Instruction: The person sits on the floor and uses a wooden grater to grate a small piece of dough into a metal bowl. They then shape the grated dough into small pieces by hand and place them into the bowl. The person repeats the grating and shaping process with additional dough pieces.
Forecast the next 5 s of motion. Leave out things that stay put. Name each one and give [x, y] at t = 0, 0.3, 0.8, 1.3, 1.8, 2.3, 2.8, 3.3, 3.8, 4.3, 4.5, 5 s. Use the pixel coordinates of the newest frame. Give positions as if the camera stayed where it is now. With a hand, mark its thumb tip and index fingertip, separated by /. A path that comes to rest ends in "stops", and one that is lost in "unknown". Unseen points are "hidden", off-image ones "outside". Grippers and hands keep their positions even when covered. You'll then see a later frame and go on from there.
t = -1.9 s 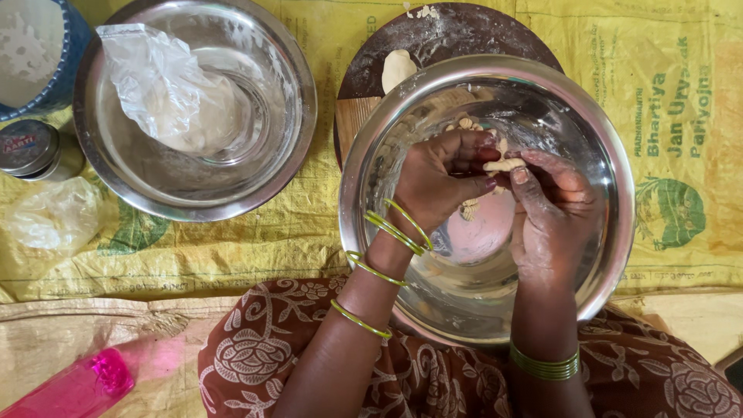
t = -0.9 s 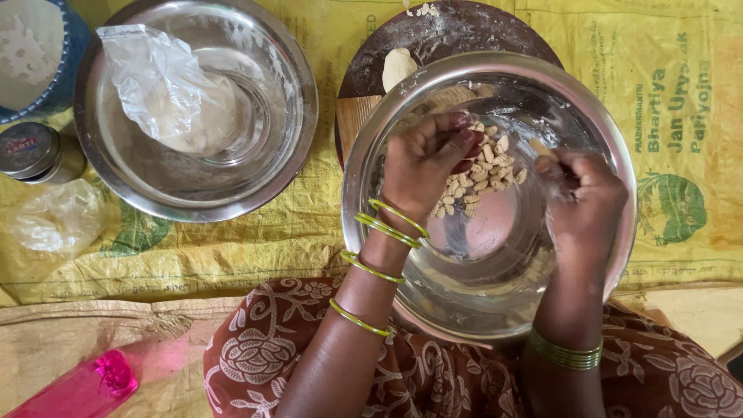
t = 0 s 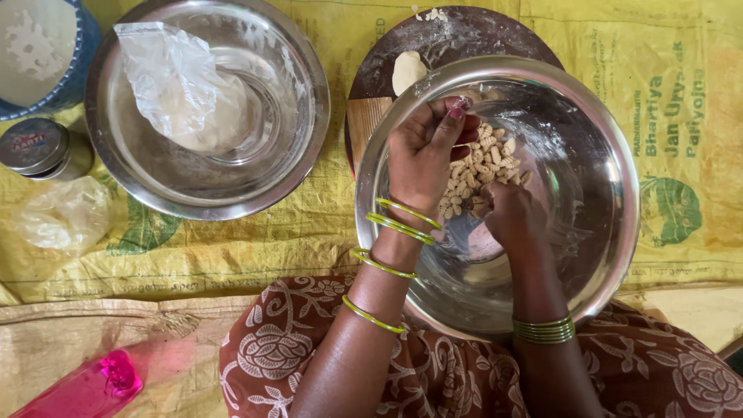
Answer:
left hand: [455, 110]/[465, 107] [454, 110]/[462, 109] [456, 136]/[469, 113] [456, 141]/[471, 119] [498, 161]/[500, 146] [508, 167]/[507, 157] [508, 161]/[506, 158] [515, 165]/[503, 162] [504, 170]/[503, 146] [499, 163]/[494, 143] [498, 157]/[492, 139] [502, 161]/[501, 136]
right hand: [488, 206]/[485, 199] [478, 212]/[483, 203] [483, 201]/[480, 194] [474, 206]/[476, 200] [529, 177]/[529, 167] [521, 176]/[524, 161] [537, 169]/[533, 162] [532, 165]/[527, 160] [542, 163]/[533, 161] [528, 166]/[523, 166] [522, 163]/[518, 162] [522, 165]/[528, 153]

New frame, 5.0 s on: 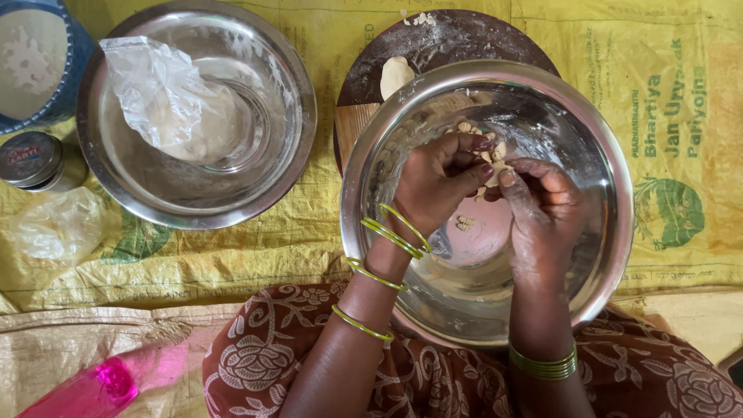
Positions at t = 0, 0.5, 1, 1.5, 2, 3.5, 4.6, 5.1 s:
left hand: [487, 171]/[486, 145] [476, 160]/[484, 143] [493, 166]/[491, 161] [483, 159]/[489, 153] [487, 169]/[487, 159] [477, 164]/[471, 145] [447, 136]/[448, 115] [506, 180]/[494, 162]
right hand: [507, 175]/[512, 163] [522, 174]/[520, 162] [501, 177]/[508, 160] [504, 179]/[508, 159] [519, 175]/[513, 163] [507, 178]/[516, 158] [460, 231]/[469, 219] [497, 197]/[509, 178]

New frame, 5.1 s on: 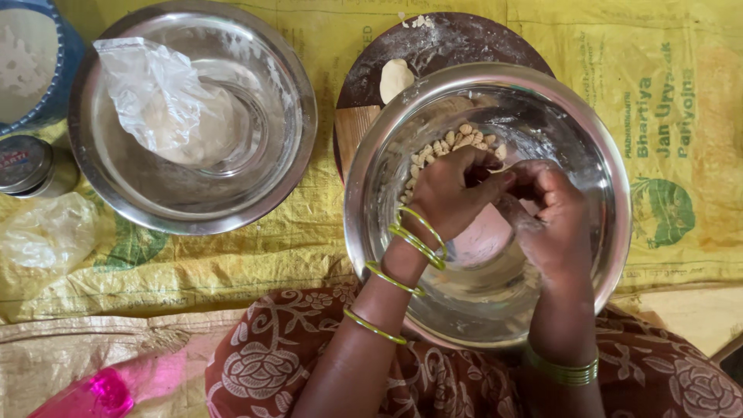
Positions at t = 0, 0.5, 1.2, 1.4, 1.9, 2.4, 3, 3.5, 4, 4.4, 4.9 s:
small piece of dough: [499, 171] [494, 160] [496, 167] [509, 165] [501, 167] [524, 174] [510, 165] [493, 167] [492, 168] [490, 168] [500, 170]
left hand: [506, 180]/[494, 163] [478, 153]/[483, 161] [481, 150]/[486, 167] [488, 163]/[491, 156] [496, 169]/[490, 162] [465, 153]/[450, 152] [454, 174]/[443, 163] [485, 163]/[480, 153] [485, 165]/[483, 160] [484, 164]/[479, 163] [492, 175]/[474, 170]
right hand: [496, 197]/[508, 179] [518, 176]/[526, 156] [513, 181]/[506, 171] [523, 176]/[511, 169] [513, 174]/[502, 167] [526, 187]/[528, 153] [516, 176]/[524, 153] [487, 182]/[510, 160] [498, 180]/[501, 167] [494, 182]/[493, 173] [506, 176]/[502, 170]

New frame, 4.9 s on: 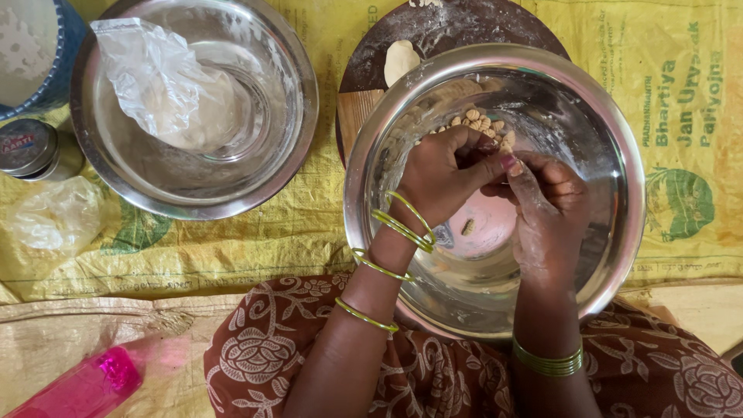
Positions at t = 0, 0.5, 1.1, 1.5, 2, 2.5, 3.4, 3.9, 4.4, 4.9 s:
steel bowl of shaped dough pieces: [493, 192] [493, 192] [493, 192] [493, 192] [493, 192] [493, 192] [513, 226] [514, 209] [530, 228] outside
left hand: [502, 166]/[483, 159] [493, 162]/[490, 152] [494, 164]/[493, 151] [496, 163]/[493, 155] [496, 157]/[494, 150] [500, 163]/[503, 147] [457, 139]/[459, 124] [402, 205]/[372, 186] [395, 186]/[381, 169] [439, 219]/[449, 200]
right hand: [517, 167]/[512, 160] [517, 165]/[513, 159] [516, 166]/[513, 158] [521, 167]/[512, 160] [515, 173]/[513, 158] [521, 165]/[519, 153] [678, 207]/[691, 192] [619, 233]/[630, 243] [629, 305]/[595, 291] [728, 283]/[713, 281]

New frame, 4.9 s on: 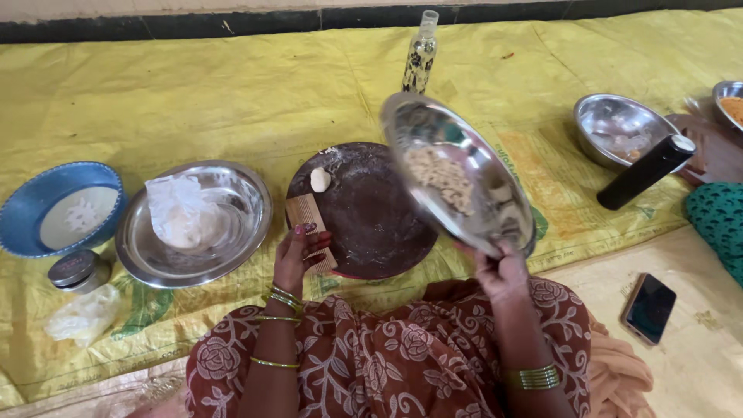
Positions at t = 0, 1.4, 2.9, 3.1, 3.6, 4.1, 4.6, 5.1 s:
steel bowl of shaped dough pieces: [457, 178] [484, 187] stops
lump of dough: [320, 179] [320, 179] [320, 179] [320, 179] [320, 179] [320, 179] [320, 179] [313, 201]
left hand: [301, 223]/[315, 224] [343, 281]/[330, 270] [367, 316]/[364, 303] [415, 329]/[398, 285] [438, 328]/[441, 282] [254, 265]/[246, 249] [253, 335]/[244, 315] [252, 374]/[246, 356]
right hand: [493, 234]/[491, 238] [373, 270]/[371, 268] [604, 368]/[609, 362] [586, 376]/[592, 371] [585, 382]/[593, 381] [587, 384]/[593, 385] [556, 332]/[567, 332] [318, 207]/[302, 182]

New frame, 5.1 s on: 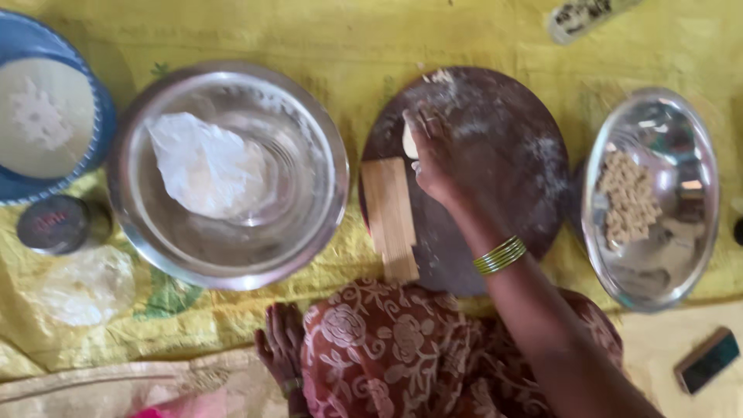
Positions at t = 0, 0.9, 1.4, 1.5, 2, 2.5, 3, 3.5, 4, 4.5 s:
lump of dough: [412, 140] [520, 249] [504, 252] [512, 266] [485, 286] [501, 280] [542, 260] [503, 222] [493, 208] [463, 188]
left hand: [291, 321]/[284, 302] [253, 294]/[240, 284] [414, 311]/[390, 288] [426, 316]/[406, 287] [472, 331]/[460, 312] [456, 343]/[450, 327] [425, 349]/[418, 317] [425, 335]/[410, 304] [428, 324]/[427, 281] [451, 290]/[463, 241]
right hand: [418, 154]/[407, 108] [526, 262]/[527, 235] [521, 259]/[514, 242] [528, 256]/[517, 249] [477, 273]/[477, 261] [541, 232]/[508, 265] [607, 219]/[555, 250] [542, 233]/[541, 200] [499, 229]/[494, 223] [453, 167]/[473, 174]

